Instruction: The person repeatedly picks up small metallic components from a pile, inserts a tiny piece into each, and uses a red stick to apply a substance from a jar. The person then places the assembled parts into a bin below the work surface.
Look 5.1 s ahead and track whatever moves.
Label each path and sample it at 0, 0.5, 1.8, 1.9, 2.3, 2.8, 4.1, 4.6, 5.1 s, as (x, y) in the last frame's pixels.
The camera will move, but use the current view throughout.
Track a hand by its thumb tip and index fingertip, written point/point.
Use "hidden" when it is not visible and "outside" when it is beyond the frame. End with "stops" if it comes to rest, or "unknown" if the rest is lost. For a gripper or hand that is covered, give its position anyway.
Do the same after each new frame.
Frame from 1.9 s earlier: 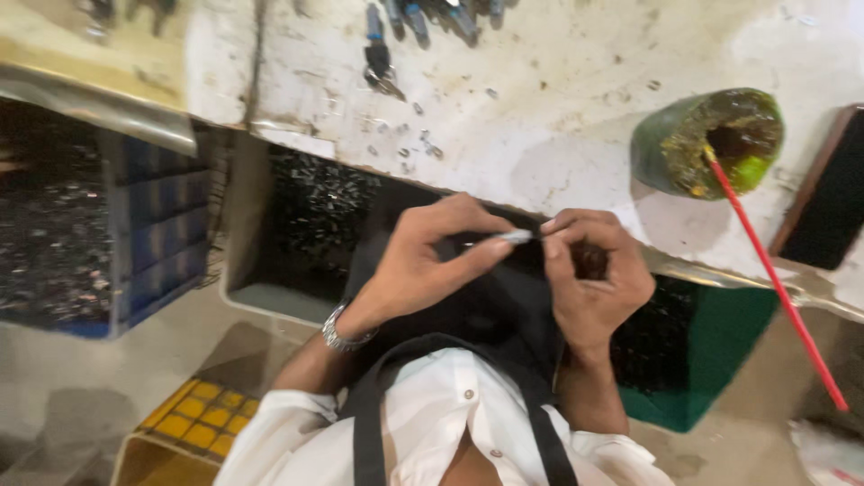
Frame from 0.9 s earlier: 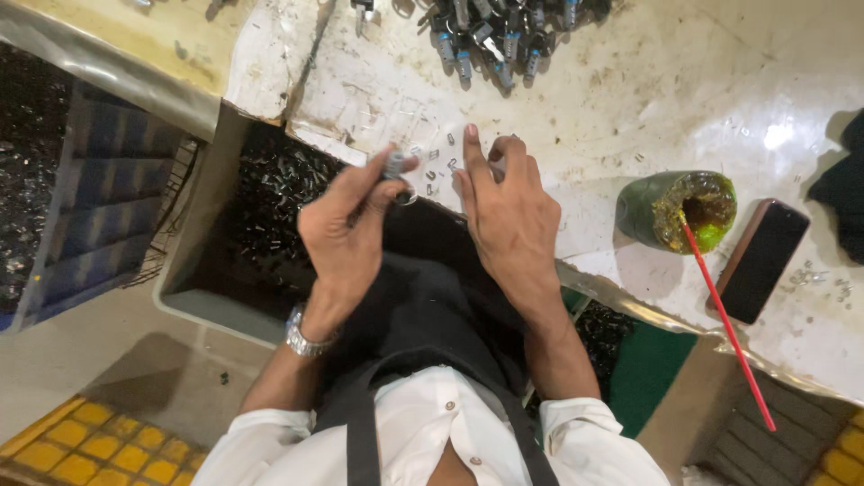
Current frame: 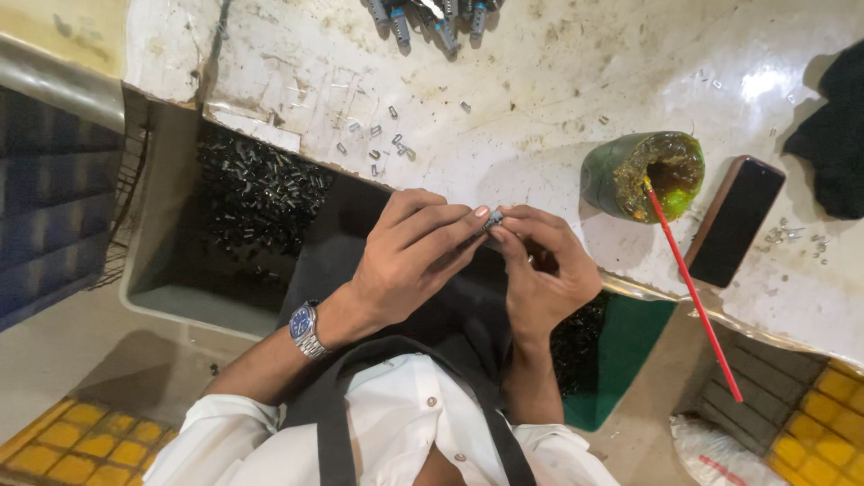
red grease brush: (693, 289) (693, 289) (693, 289) (693, 289) (693, 289) (693, 289) (684, 295) (730, 281) (730, 281)
lock cylinder with black key: (490, 221) (510, 241) (351, 168) (360, 166) (450, 220) (469, 246) (506, 229) hidden hidden
left hand: (473, 242)/(481, 212) (502, 257)/(509, 224) (369, 179)/(348, 149) (383, 180)/(362, 149) (455, 236)/(446, 204) (462, 261)/(462, 240) (493, 241)/(498, 212) (364, 155)/(381, 128) (398, 75)/(408, 42)
right hand: (496, 226)/(512, 220) (565, 247)/(577, 242) (434, 134)/(444, 88) (444, 135)/(456, 102) (477, 216)/(488, 207) (487, 241)/(504, 235) (703, 310)/(692, 295) (613, 245)/(608, 242) (380, 198)/(386, 154)

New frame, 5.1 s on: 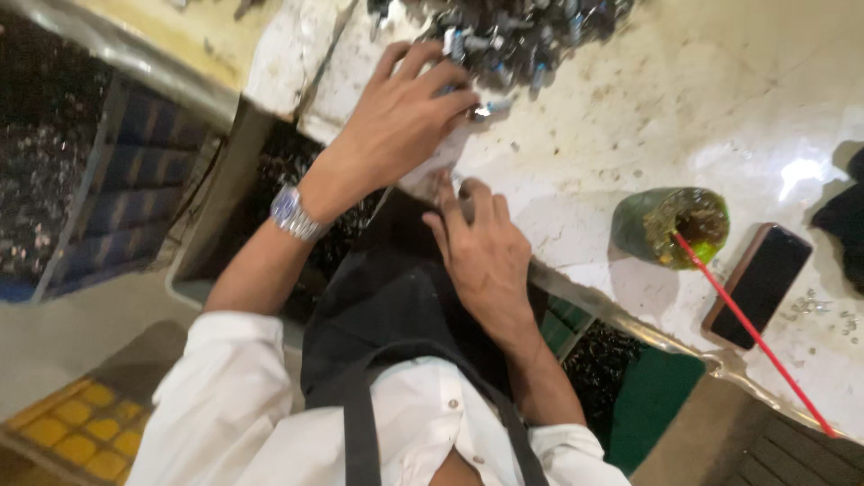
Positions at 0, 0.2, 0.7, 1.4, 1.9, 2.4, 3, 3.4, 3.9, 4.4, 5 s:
red grease brush: (755, 335) (755, 335) (755, 335) (755, 335) (755, 335) (748, 348) (681, 327) (740, 316) (734, 332) stops
lock cylinder with black key: (486, 109) (488, 107) (532, 237) (548, 271) (549, 282) (570, 272) (561, 254) (450, 228) hidden hidden hidden
left hand: (461, 118)/(474, 92) (474, 138)/(478, 97) (529, 253)/(543, 213) (531, 258)/(557, 272) (537, 270)/(552, 277) (554, 287)/(571, 259) (551, 266)/(561, 236) (445, 240)/(446, 211) (395, 98)/(401, 72) (387, 51)/outside (384, 72)/(368, 18)
right hand: (430, 218)/(443, 181) (476, 232)/(483, 217) (559, 263)/(564, 256) (563, 272)/(579, 271) (557, 284)/(577, 269) (716, 332)/(727, 325) (693, 346)/(694, 337) (751, 329)/(752, 324) (561, 253)/(568, 236) outside outside

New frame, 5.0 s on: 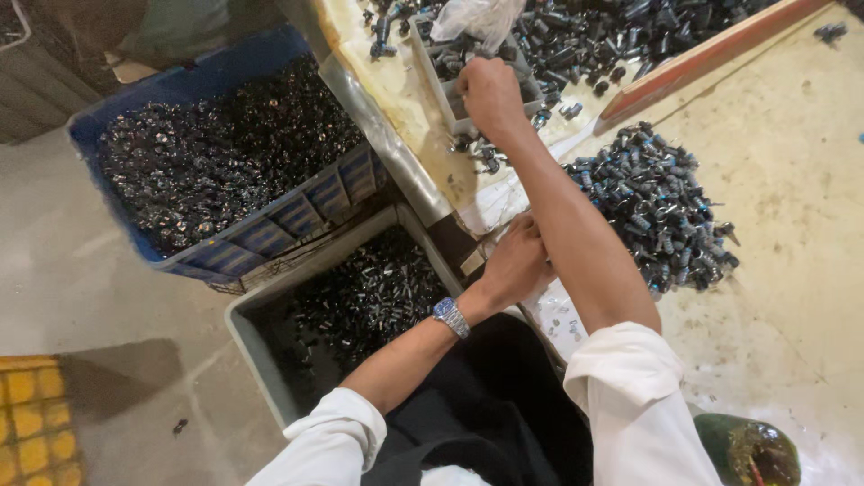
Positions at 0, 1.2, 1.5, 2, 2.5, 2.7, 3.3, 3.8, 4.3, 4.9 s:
lock cylinder with black key: hidden hidden (680, 287) (628, 369) (637, 377) (639, 411) (631, 451) hidden hidden hidden
lock cylinder with black key: hidden hidden (664, 289) (603, 350) hidden hidden hidden (563, 403) (619, 460) hidden
right hand: (450, 80)/(439, 76) (633, 406)/(648, 394) (631, 414)/(648, 398) (647, 465)/(661, 441) (607, 434)/(626, 416) (635, 452)/(649, 447) (641, 460)/(658, 462) (621, 450)/(632, 451) (632, 469)/(646, 471) (623, 460)/(636, 460)

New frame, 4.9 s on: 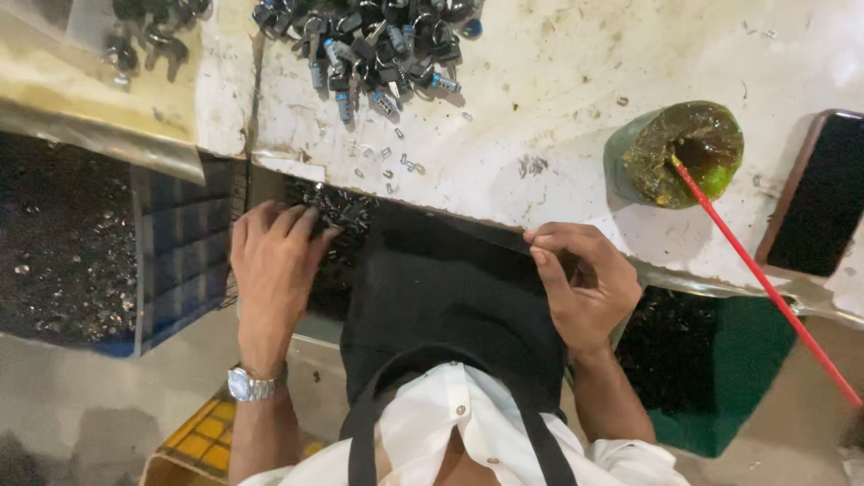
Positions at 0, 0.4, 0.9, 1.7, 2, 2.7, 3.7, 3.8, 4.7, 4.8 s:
red grease brush: (767, 281) (767, 281) (767, 281) (781, 275) (808, 301) (774, 290) (741, 279) stops
lock cylinder with black key: (439, 81) (479, 164) (532, 275) (506, 264) (526, 229) (497, 230) hidden hidden hidden hidden
lock cylinder with black key: (343, 101) (343, 101) (343, 101) (343, 101) (343, 101) (343, 101) (220, 178) (251, 183) (483, 240) (492, 241)
left hand: (343, 223)/(334, 210) (441, 75)/(452, 54) (526, 294)/(525, 259) (501, 281)/(507, 247) (519, 247)/(518, 217) (488, 242)/(477, 214) (260, 179)/(248, 156) (284, 187)/(272, 158) (485, 256)/(471, 227) (488, 260)/(476, 233)
right hand: (537, 244)/(546, 237) (545, 269)/(558, 265) (557, 272)/(572, 270) (725, 257)/(751, 245) (804, 298)/(801, 285) (796, 297)/(781, 284) (407, 187)/(398, 144) (383, 175)/(374, 126) (510, 236)/(520, 229) (514, 241)/(525, 236)

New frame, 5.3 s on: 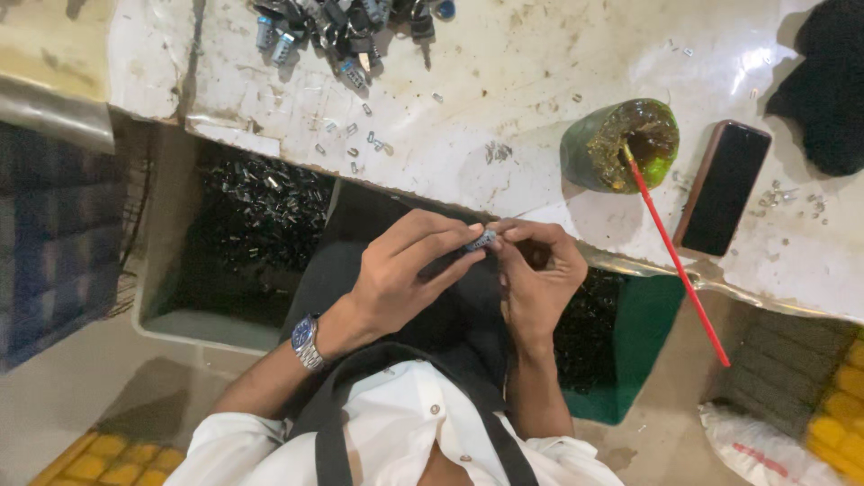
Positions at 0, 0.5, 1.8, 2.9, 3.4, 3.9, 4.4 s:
red grease brush: (676, 255) (734, 282) (698, 250) (699, 248) (699, 248) (717, 280) (628, 259)
lock cylinder with black key: (479, 240) (478, 217) hidden hidden hidden hidden hidden
lock cylinder with black key: (352, 73) (352, 73) (352, 73) (483, 234) (487, 240) (473, 227) (485, 218)
left hand: (472, 254)/(470, 226) (472, 232)/(476, 199) (337, 206)/(337, 174) (475, 252)/(474, 216) (476, 255)/(477, 225) (475, 240)/(477, 209) (482, 236)/(482, 203)
right hand: (506, 235)/(522, 231) (721, 287)/(713, 276) (659, 219)/(655, 213) (510, 240)/(517, 232) (525, 234)/(552, 225) (715, 285)/(710, 268) (649, 270)/(640, 258)

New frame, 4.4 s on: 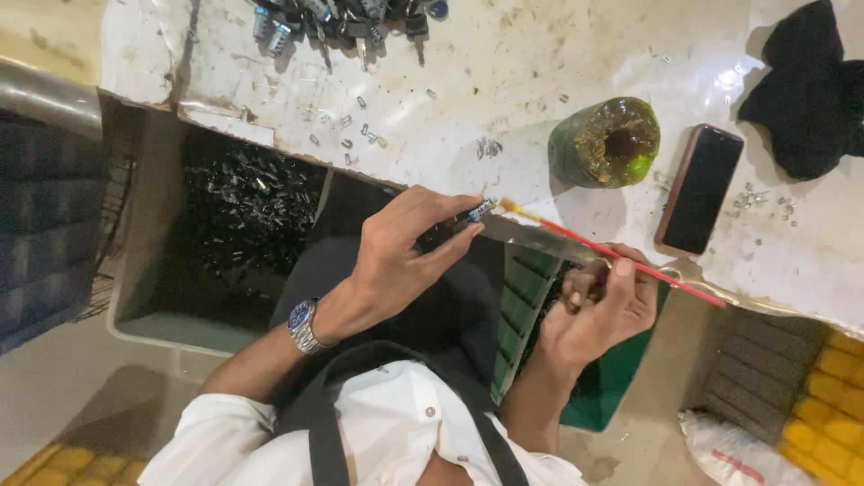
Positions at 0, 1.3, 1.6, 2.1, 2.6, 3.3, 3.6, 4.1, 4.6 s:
red grease brush: (613, 254) (699, 232) (699, 232) (699, 232) (699, 232) (684, 248) (640, 259) (591, 250) (652, 219)
lock cylinder with black key: (279, 36) (296, 79) (356, 165) (429, 198) (468, 225) (467, 218) (457, 207) (462, 216) hidden
left hand: (473, 229)/(474, 196) (295, 92)/(278, 70) (354, 179)/(357, 143) (429, 207)/(443, 183) (466, 243)/(466, 208) (452, 238)/(463, 203) (453, 222)/(452, 192) (459, 231)/(459, 197) (332, 174)/(336, 148)
right hand: (633, 265)/(625, 255) (477, 205)/(496, 170) (488, 185)/(499, 161) (507, 182)/(510, 175) (484, 227)/(495, 221) (655, 230)/(668, 220) (641, 267)/(638, 258) (607, 257)/(602, 248) (624, 215)/(624, 210)

